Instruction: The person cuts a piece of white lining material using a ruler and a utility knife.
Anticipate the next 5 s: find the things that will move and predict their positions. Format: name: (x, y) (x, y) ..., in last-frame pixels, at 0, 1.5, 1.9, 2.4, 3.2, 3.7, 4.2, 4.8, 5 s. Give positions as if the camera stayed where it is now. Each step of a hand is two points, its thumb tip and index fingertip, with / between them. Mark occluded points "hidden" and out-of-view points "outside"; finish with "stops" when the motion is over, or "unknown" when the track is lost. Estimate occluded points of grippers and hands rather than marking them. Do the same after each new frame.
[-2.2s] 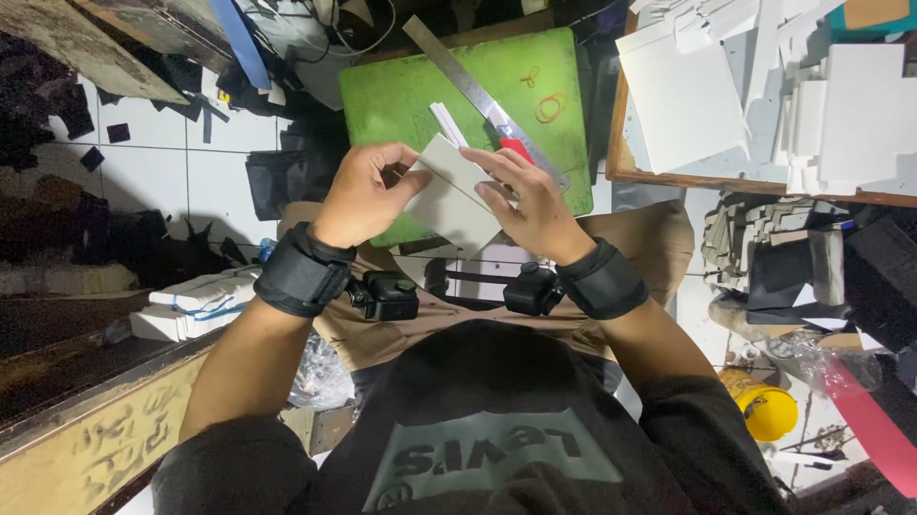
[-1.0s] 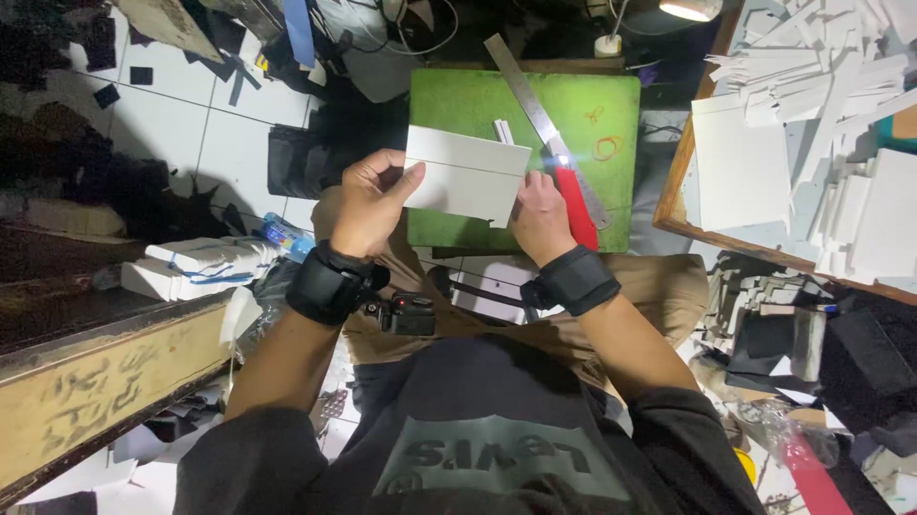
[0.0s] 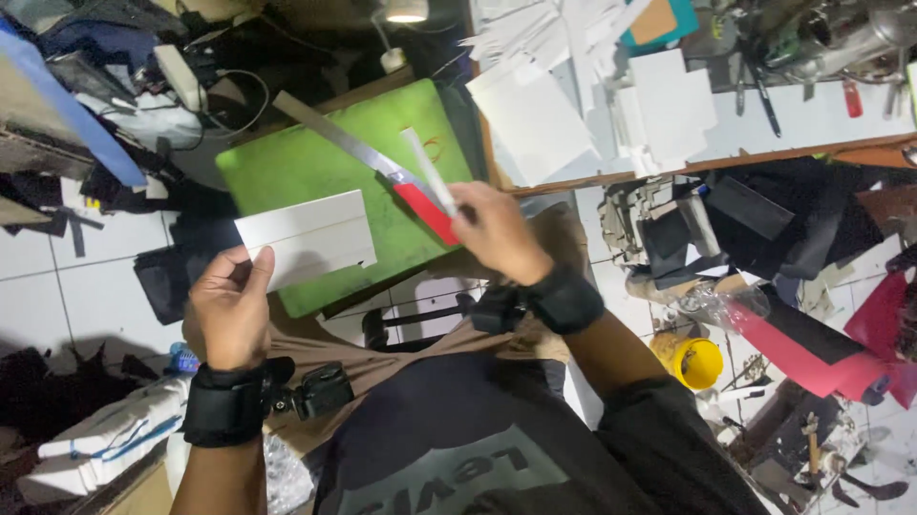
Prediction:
rubber-banded stack of white lining sheets: (308, 240) (351, 265) (351, 270) (326, 257) (315, 252) stops
steel ruler: (364, 152) (364, 152) (364, 152) (364, 155) (391, 228) (385, 233) stops
left hand: (266, 254)/(263, 247) (319, 257)/(321, 249) (323, 259)/(323, 255) (296, 248)/(290, 243) (278, 241)/(279, 236) (277, 241)/(274, 236) stops
right hand: (455, 217)/(445, 188) (378, 254)/(358, 228) (376, 258)/(352, 231) (432, 205)/(428, 187) (444, 253)/(427, 238) (447, 258)/(421, 243) stops

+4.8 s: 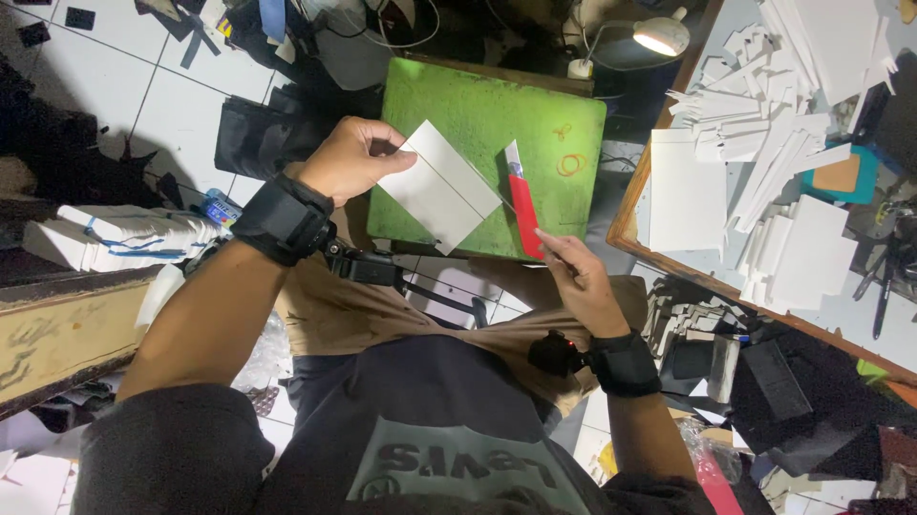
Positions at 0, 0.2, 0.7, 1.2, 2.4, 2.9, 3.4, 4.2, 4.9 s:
rubber-banded stack of white lining sheets: (437, 186) (438, 185) (440, 184) (441, 182) (446, 143) (455, 130) (471, 154) (443, 174) (433, 180)
steel ruler: (507, 203) (508, 203) (517, 205) (510, 206) (552, 138) (548, 146) (549, 157) stops
left hand: (414, 159)/(411, 155) (414, 160)/(409, 155) (414, 157)/(412, 153) (412, 156)/(414, 154) (410, 138)/(406, 141) (422, 150)/(419, 136) (455, 198)/(447, 172) (419, 190)/(416, 183) (418, 198)/(395, 195)
right hand: (546, 259)/(537, 231) (544, 259)/(535, 229) (551, 252)/(541, 224) (548, 255)/(535, 225) (559, 231)/(572, 195) (558, 237)/(561, 212) (494, 213)/(489, 200) (478, 207)/(478, 181) (481, 223)/(479, 201)

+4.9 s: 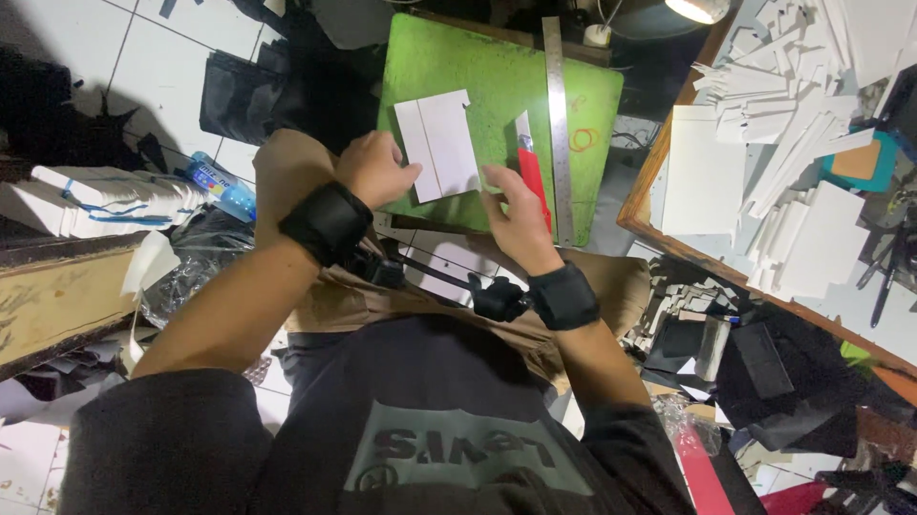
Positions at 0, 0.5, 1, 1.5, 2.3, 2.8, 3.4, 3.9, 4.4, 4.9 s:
steel ruler: (559, 130) (556, 110) (555, 117) (482, 137) (446, 151) stops
left hand: (418, 164)/(393, 160) (444, 165)/(427, 124) (440, 169)/(430, 121) (438, 177)/(429, 122) (438, 183)/(428, 112) stops
right hand: (486, 194)/(485, 170) (560, 213)/(570, 191) (558, 207)/(575, 193) (507, 227)/(513, 221) (465, 250)/(471, 197) stops

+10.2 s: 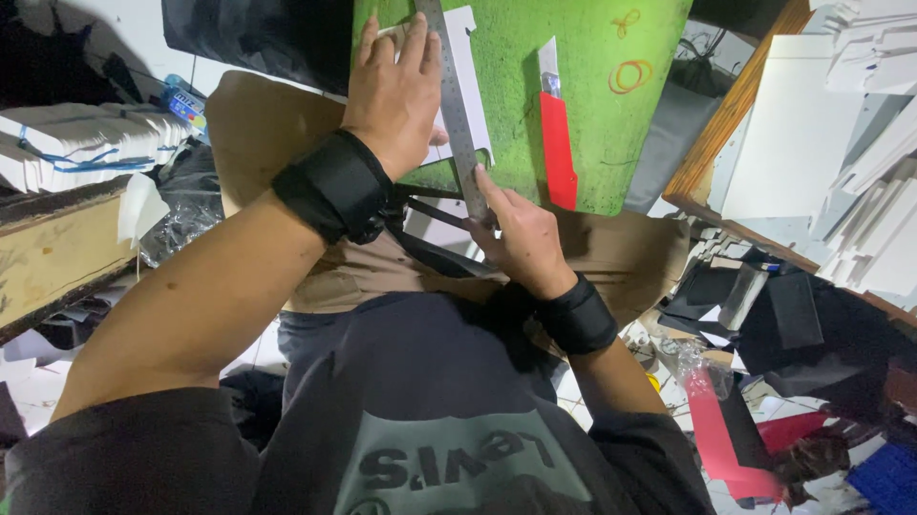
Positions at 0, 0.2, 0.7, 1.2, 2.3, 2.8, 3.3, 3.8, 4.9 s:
left hand: (435, 135)/(429, 29) (437, 132)/(427, 23) (440, 129)/(429, 22) (438, 130)/(427, 25) (442, 133)/(430, 29) (441, 137)/(431, 29) (439, 130)/(430, 26) (438, 132)/(428, 27) (452, 146)/(424, 33)
right hand: (470, 225)/(477, 164) (470, 225)/(475, 163) (471, 223)/(477, 162) (471, 225)/(477, 164) (472, 226)/(478, 165) (470, 227)/(476, 168) (471, 225)/(475, 165) (469, 224)/(476, 164) (488, 213)/(501, 161)

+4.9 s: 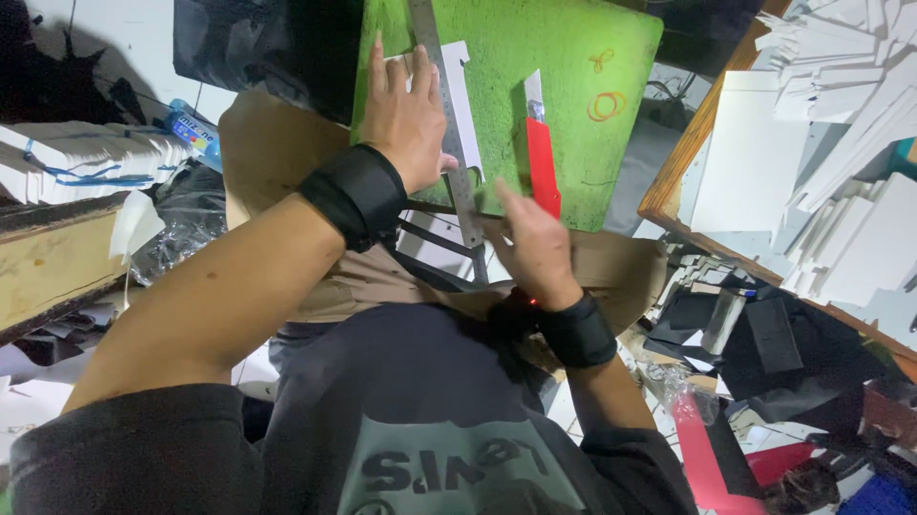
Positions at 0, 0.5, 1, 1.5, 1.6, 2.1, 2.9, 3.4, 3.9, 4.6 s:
red utility knife: (540, 149) (541, 146) (532, 142) (472, 99) (469, 96) (466, 93) (490, 210) (475, 97) (459, 80) (498, 208)
left hand: (451, 166)/(428, 64) (456, 170)/(430, 70) (451, 166)/(430, 66) (455, 171)/(429, 97) (450, 173)/(427, 80) (459, 173)/(433, 68) (452, 162)/(432, 73) (446, 166)/(428, 92) (454, 165)/(439, 111) (449, 161)/(433, 83)
right hand: (484, 228)/(497, 179) (525, 185)/(557, 136) (531, 178)/(547, 132) (481, 138)/(487, 87) (480, 136)/(484, 84) (484, 140)/(476, 83) (506, 261)/(500, 210) (487, 144)/(487, 87) (476, 131)/(468, 72) (520, 255)/(511, 204)

